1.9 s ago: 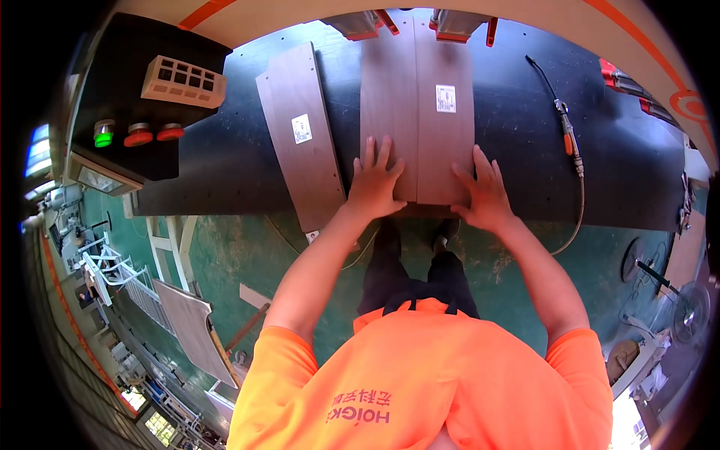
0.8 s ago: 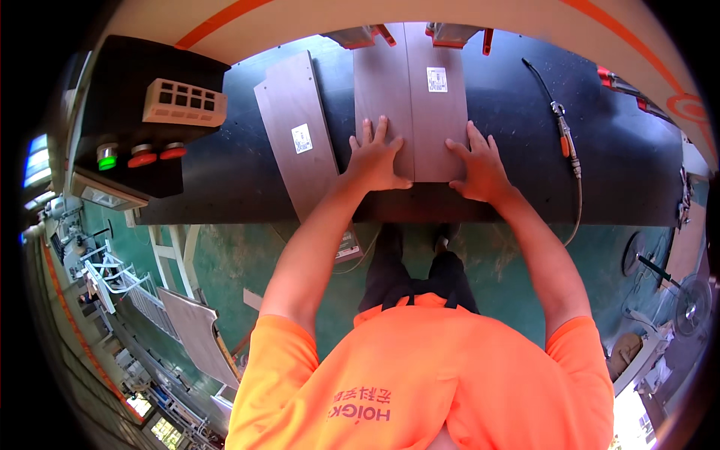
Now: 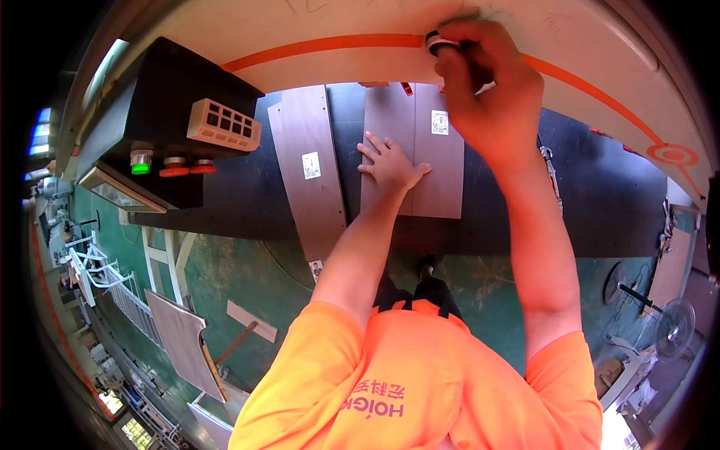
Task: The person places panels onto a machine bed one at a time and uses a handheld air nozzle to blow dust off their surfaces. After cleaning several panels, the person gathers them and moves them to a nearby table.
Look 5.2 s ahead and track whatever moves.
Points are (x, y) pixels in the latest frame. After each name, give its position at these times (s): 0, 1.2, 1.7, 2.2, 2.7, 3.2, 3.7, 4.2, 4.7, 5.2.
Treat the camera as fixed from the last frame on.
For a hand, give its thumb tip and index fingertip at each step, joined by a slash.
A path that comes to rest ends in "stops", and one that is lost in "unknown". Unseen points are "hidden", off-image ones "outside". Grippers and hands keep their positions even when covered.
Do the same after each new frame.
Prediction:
air blow gun with orange trigger: (550, 169) (516, 275) (470, 299) (508, 331) (479, 330) (484, 331) (476, 321) (470, 306) (458, 304) (465, 294)
left hand: (426, 168)/(384, 140) (404, 213)/(393, 181) (415, 203)/(394, 166) (425, 195)/(394, 154) stops
right hand: (444, 57)/(447, 29) (504, 289)/(511, 290) (467, 319)/(478, 307) (513, 330)/(494, 334) (489, 325)/(468, 336) (499, 322)/(478, 321) (479, 319)/(467, 325) (477, 304)/(460, 307) (463, 304)/(450, 312) (471, 295)/(455, 302)

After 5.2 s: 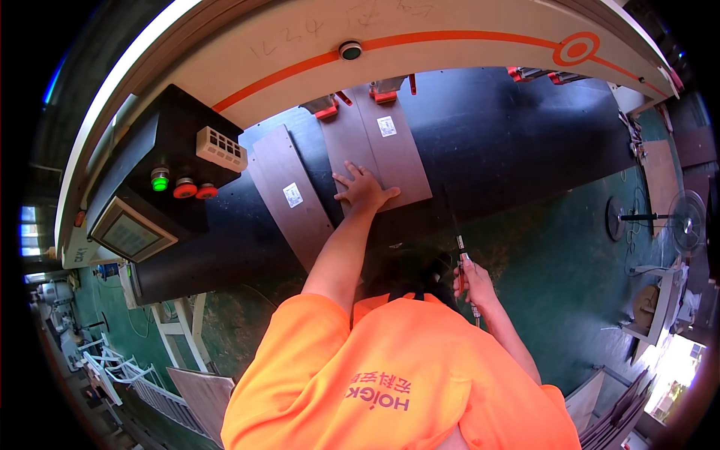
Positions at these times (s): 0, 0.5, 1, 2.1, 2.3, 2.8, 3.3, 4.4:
brown panel with white label: (390, 136) (390, 136) (390, 136) (390, 136) (390, 136) (390, 136) (437, 173) (330, 420)
plain brown panel: (350, 146) (350, 146) (350, 146) (350, 146) (350, 146) (348, 149) (400, 190) hidden
air blow gun with orange trigger: (464, 259) (460, 268) (460, 266) (457, 267) (476, 252) (502, 176) (506, 157) (506, 157)
right hand: (470, 259)/(459, 273) (465, 268)/(458, 284) (463, 267)/(458, 283) (462, 268)/(456, 282) (480, 253)/(472, 267) (503, 175)/(504, 190) (468, 230)/(470, 210) (383, 380)/(368, 366)

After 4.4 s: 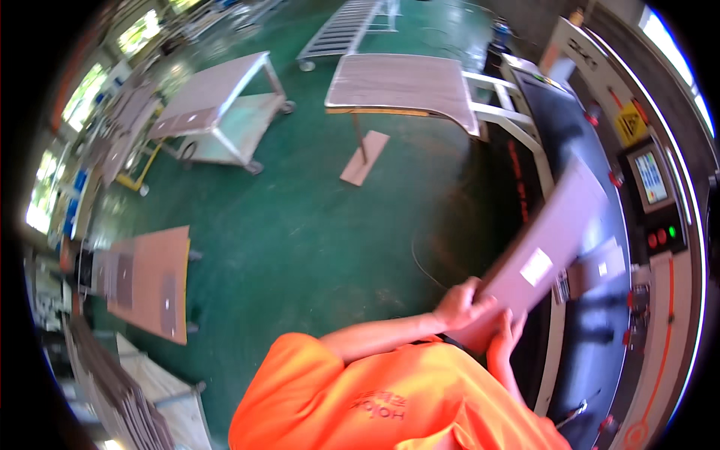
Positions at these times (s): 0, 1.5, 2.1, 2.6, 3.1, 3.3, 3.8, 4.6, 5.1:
brown panel with white label: (540, 256) (216, 86) (212, 88) (205, 96) (205, 96) (205, 96) hidden hidden hidden
brown panel labeled on one side: (597, 270) (597, 270) (597, 270) (597, 270) (597, 270) (597, 270) (597, 270) (594, 279) (574, 324)
left hand: (494, 300)/(486, 287) (213, 97)/(225, 103) (217, 199)/(220, 200) (219, 175)/(221, 184) (222, 180)/(219, 185) (243, 164)/(239, 167) (357, 208)/(360, 207) (530, 278)/(524, 276) (568, 320)/(563, 318)
right hand: (509, 312)/(517, 300) (256, 88)/(264, 92) (236, 87)/(241, 88) (260, 99)/(264, 104) (327, 169)/(327, 177) (323, 216)/(318, 224) (360, 310)/(357, 311) (557, 279)/(578, 296) (554, 361)/(550, 349)

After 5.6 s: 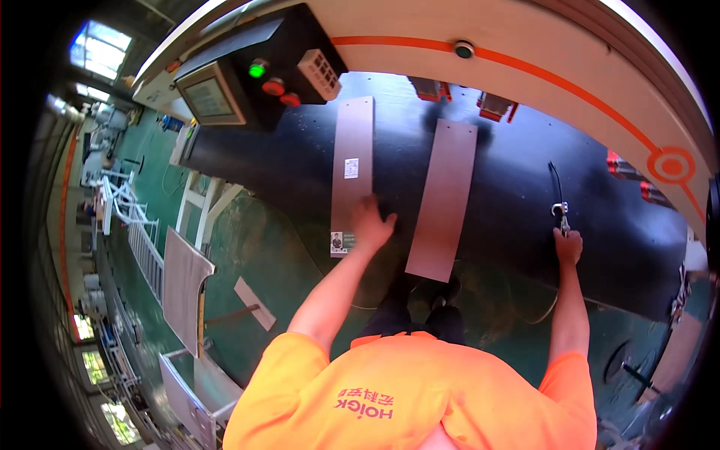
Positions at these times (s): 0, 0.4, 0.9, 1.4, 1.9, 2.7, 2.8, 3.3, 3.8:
brown panel labeled on one side: (444, 199) (444, 199) (444, 199) (444, 199) (466, 174) (466, 155) stops
brown panel with label and picture sticker: (351, 175) (354, 179) (380, 185) (409, 176) (425, 159) (428, 150) stops
air blow gun with orange trigger: (564, 223) (503, 280) (524, 243) (567, 216) stops
left hand: (395, 217)/(374, 197) (349, 216)/(340, 213) (361, 224)/(350, 211) (390, 231)/(381, 203) (404, 241)/(421, 212) (432, 143)/(417, 113) (426, 171)/(417, 137) (409, 234)/(421, 197) (403, 230)/(416, 199)
right hand: (559, 231)/(572, 234) (516, 278)/(520, 268) (532, 248)/(543, 243) (490, 252)/(515, 221) (456, 258)/(467, 222) (507, 129)/(516, 106) (511, 131)/(518, 107) (503, 122)/(511, 96) (461, 225)/(471, 187)

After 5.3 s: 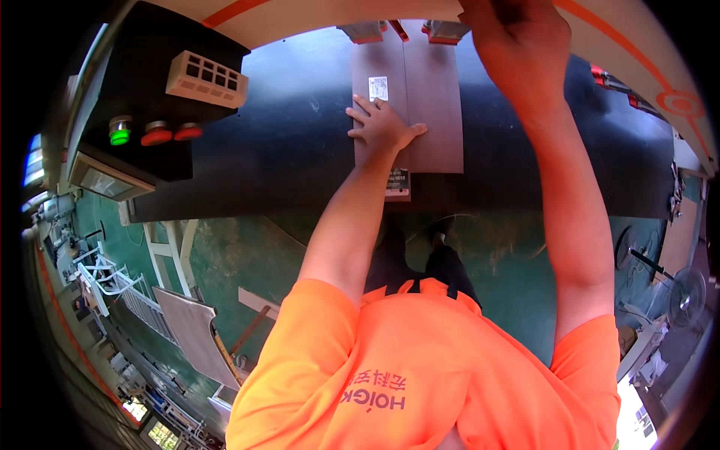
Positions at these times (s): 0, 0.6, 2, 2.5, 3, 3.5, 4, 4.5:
air blow gun with orange trigger: hidden (558, 119) (537, 248) (503, 253) (524, 261) (523, 247) (524, 234) (520, 239)
left hand: (424, 127)/(375, 99) (426, 127)/(377, 100) (423, 129)/(377, 101) (393, 155)/(369, 136) (416, 154)/(361, 138) (419, 155)/(365, 135) unknown
right hand: outside (542, 117)/(555, 103) (525, 274)/(528, 265) (506, 286)/(505, 274) (542, 273)/(520, 280) (543, 256)/(518, 263) (543, 241)/(518, 251) (539, 246)/(515, 257)

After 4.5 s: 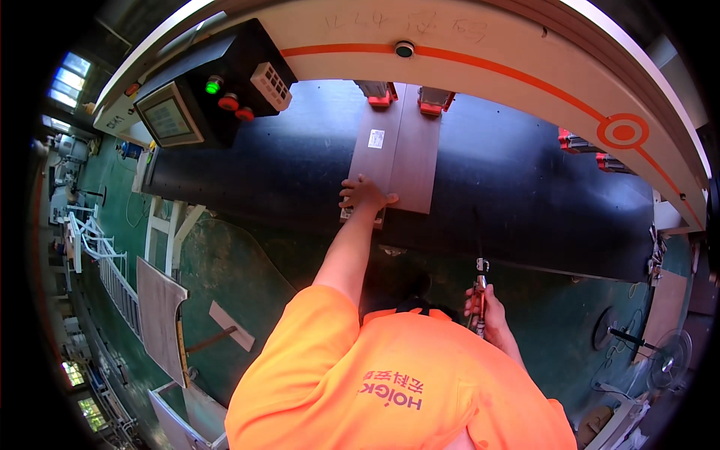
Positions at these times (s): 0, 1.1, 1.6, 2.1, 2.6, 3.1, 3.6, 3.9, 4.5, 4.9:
brown panel labeled on one side: (416, 150) (416, 150) (416, 150) (416, 150) (416, 150) (416, 150) (415, 151) (447, 169) (508, 208) (540, 202)
brown panel with label and picture sticker: (375, 150) (375, 150) (375, 150) (375, 150) (375, 150) (375, 150) (373, 149) (407, 163) (430, 184) (422, 185)
air blow gun with orange trigger: (480, 288) (472, 290) (464, 295) (465, 293) (465, 293) (462, 297) (494, 312) (485, 288) (512, 234) (544, 252)
right hand: (493, 284)/(470, 294) (483, 290)/(466, 301) (475, 293)/(458, 304) (476, 293)/(460, 304) (475, 293)/(459, 303) (473, 297)/(457, 307) (503, 309)/(485, 320) (474, 295)/(477, 295) (499, 244)/(520, 230) (536, 254)/(536, 260)

